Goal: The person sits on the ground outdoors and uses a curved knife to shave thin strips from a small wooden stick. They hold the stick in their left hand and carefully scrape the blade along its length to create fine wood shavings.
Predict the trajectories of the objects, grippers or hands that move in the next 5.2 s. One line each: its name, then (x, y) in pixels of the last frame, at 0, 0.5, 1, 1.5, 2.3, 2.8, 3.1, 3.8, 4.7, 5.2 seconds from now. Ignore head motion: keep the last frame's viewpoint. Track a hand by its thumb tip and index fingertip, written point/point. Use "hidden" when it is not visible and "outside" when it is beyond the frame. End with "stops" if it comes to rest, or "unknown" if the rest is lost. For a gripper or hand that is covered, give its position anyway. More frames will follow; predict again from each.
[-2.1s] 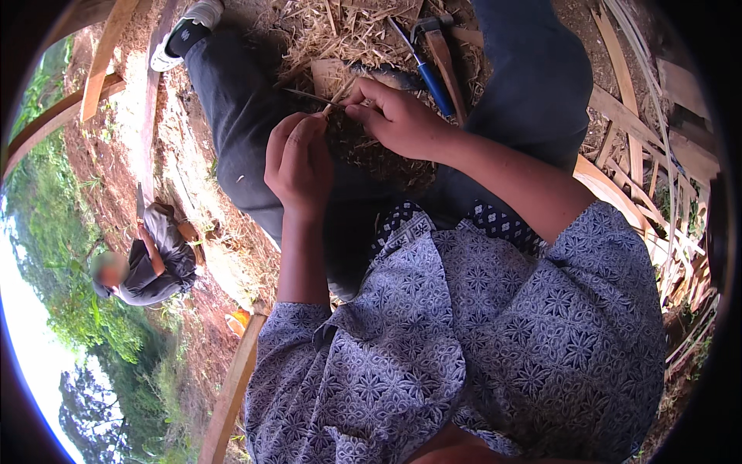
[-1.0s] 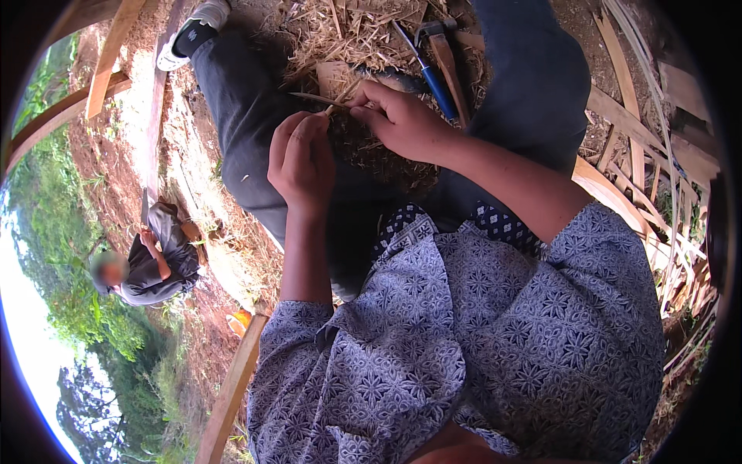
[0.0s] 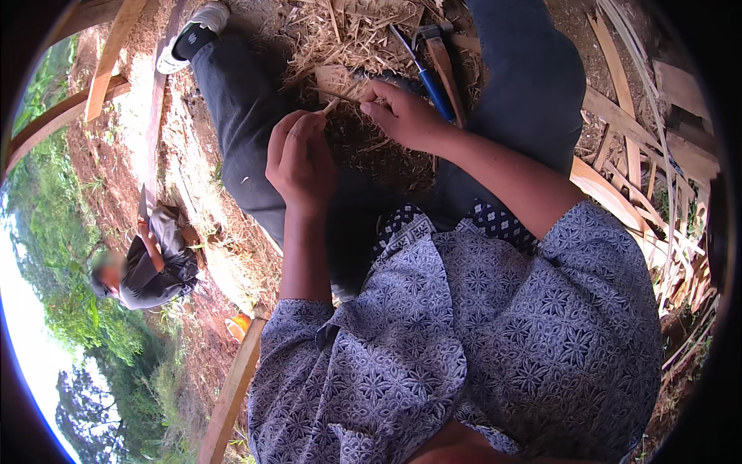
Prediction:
right hand: (369, 105)/(373, 103) (361, 120)/(363, 113) (364, 113)/(368, 107) (365, 115)/(370, 114) (365, 118)/(369, 115) (361, 119)/(367, 117) (365, 112)/(369, 110) (370, 105)/(374, 104) (365, 106)/(368, 102) (358, 110)/(362, 106)

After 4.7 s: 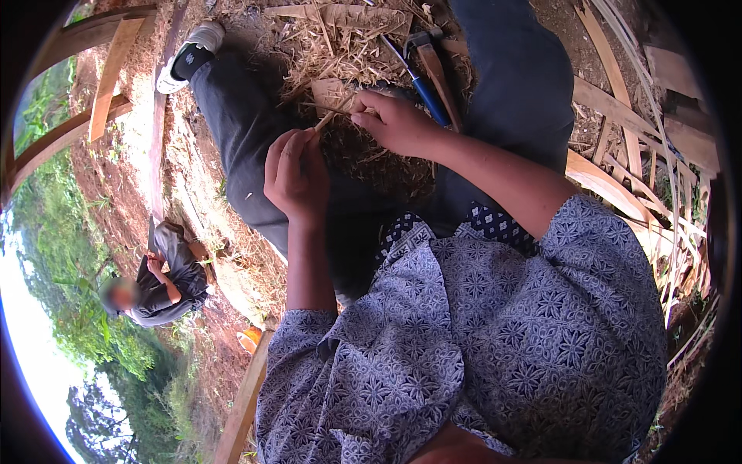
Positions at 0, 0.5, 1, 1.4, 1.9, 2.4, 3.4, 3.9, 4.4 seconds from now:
curved knife with wooden handle: (350, 114) (345, 113) (367, 104) (350, 114) (363, 102) (360, 105) (362, 104) (366, 105) (350, 112)

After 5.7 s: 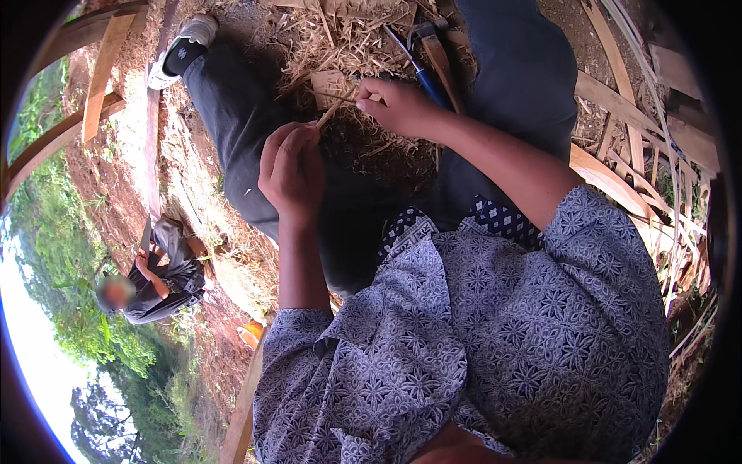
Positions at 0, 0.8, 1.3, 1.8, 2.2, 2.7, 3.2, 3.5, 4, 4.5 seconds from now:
thin wooden stick: (327, 116) (328, 113) (317, 115) (303, 134) (349, 200) (381, 230) (379, 237) (371, 256) (366, 244) (386, 115)
curved knife with wooden handle: (356, 102) (376, 91) (358, 98) (363, 103) (427, 196) (435, 239) (435, 235) (431, 245) (448, 238) (456, 122)
left hand: (308, 127)/(308, 124) (312, 128)/(309, 126) (298, 131)/(295, 129) (231, 156)/(232, 144) (226, 140)/(233, 142) (218, 166)/(240, 190) (218, 182)/(224, 191) (199, 190)/(210, 182) (186, 219)/(183, 155) (397, 201)/(357, 175)
right hand: (358, 106)/(363, 104) (371, 96)/(376, 94) (363, 98)/(366, 93) (356, 120)/(363, 122) (421, 234)/(404, 227) (419, 281)/(416, 259) (417, 267)/(427, 249) (407, 278)/(416, 260) (415, 267)/(429, 246) (415, 153)/(412, 136)

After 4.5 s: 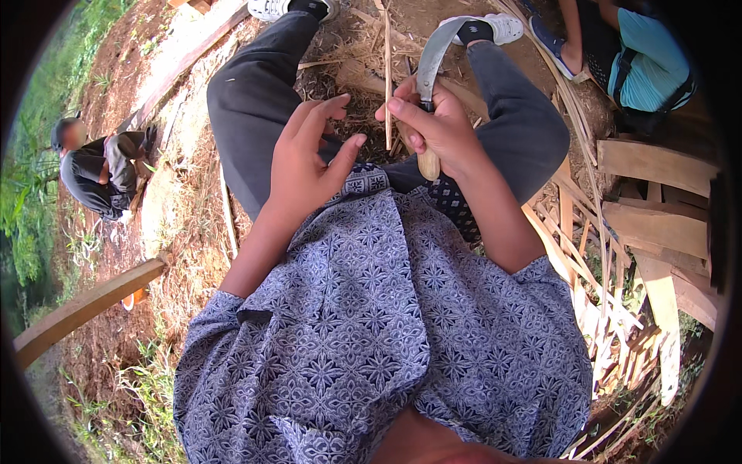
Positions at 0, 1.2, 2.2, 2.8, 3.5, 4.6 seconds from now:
thin wooden stick: (388, 72) (366, 114) stops
curved knife with wooden handle: (425, 95) (391, 121) (371, 130) (363, 133) (389, 133) (380, 133)
left hand: (362, 138)/(349, 99) (359, 133)/(359, 126) (355, 137)/(351, 134) (357, 137)/(351, 134) (350, 131)/(345, 130) (357, 138)/(354, 133)
right hand: (393, 100)/(394, 99) (394, 128)/(391, 128) (373, 136)/(375, 137) (373, 132)/(376, 135) (389, 136)/(393, 138) (382, 134)/(386, 136)

